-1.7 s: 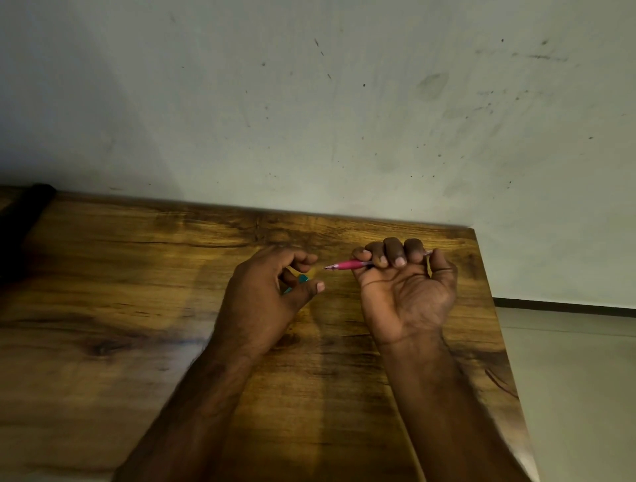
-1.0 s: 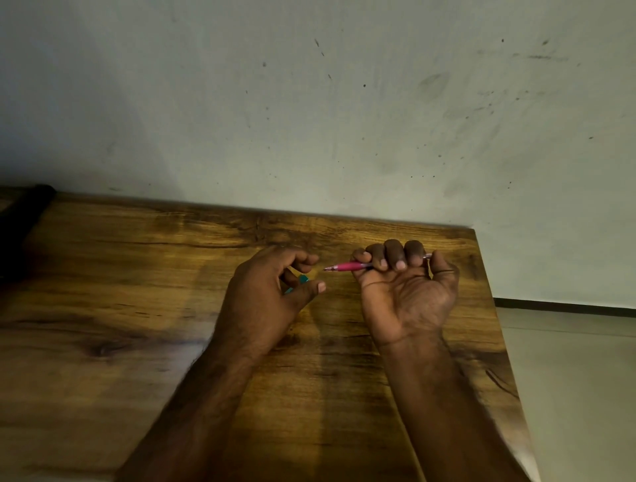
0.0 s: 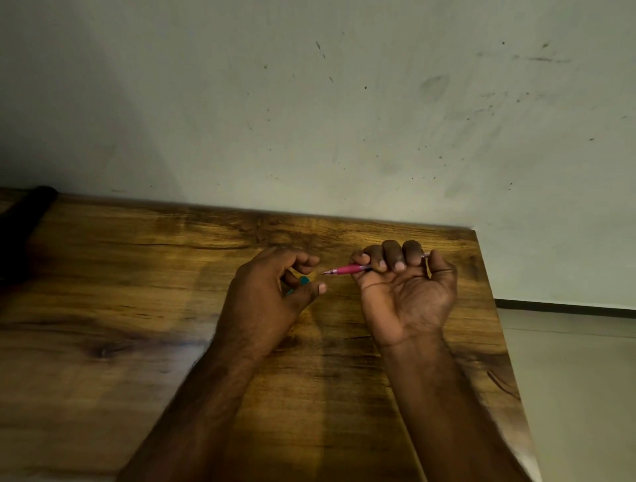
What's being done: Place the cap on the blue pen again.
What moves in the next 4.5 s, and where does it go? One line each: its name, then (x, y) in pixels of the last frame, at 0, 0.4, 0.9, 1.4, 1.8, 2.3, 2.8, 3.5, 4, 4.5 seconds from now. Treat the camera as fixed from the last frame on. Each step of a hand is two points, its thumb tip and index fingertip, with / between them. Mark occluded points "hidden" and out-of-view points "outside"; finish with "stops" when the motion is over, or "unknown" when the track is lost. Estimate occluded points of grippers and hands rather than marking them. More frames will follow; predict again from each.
pink mechanical pencil: (377, 264) (376, 265) (378, 265) (381, 263) (380, 263) (380, 263) (379, 265) (375, 267) (367, 260) (334, 294)
small teal plastic case: (297, 285) (298, 286) (298, 285) hidden hidden hidden hidden hidden (290, 297) (294, 295)
left hand: (323, 287)/(318, 259) (324, 288)/(319, 260) (324, 287)/(319, 260) (310, 275)/(310, 255) (310, 276)/(310, 255) (310, 276)/(310, 255) (309, 277)/(310, 257) (314, 277)/(311, 258) (296, 278)/(292, 266) (307, 294)/(298, 280)
right hand: (430, 247)/(412, 261) (429, 247)/(411, 261) (433, 249)/(418, 261) (435, 246)/(419, 258) (433, 246)/(419, 258) (433, 247)/(419, 257) (430, 248)/(419, 258) (427, 247)/(415, 259) (381, 242)/(366, 220) (336, 272)/(338, 261)

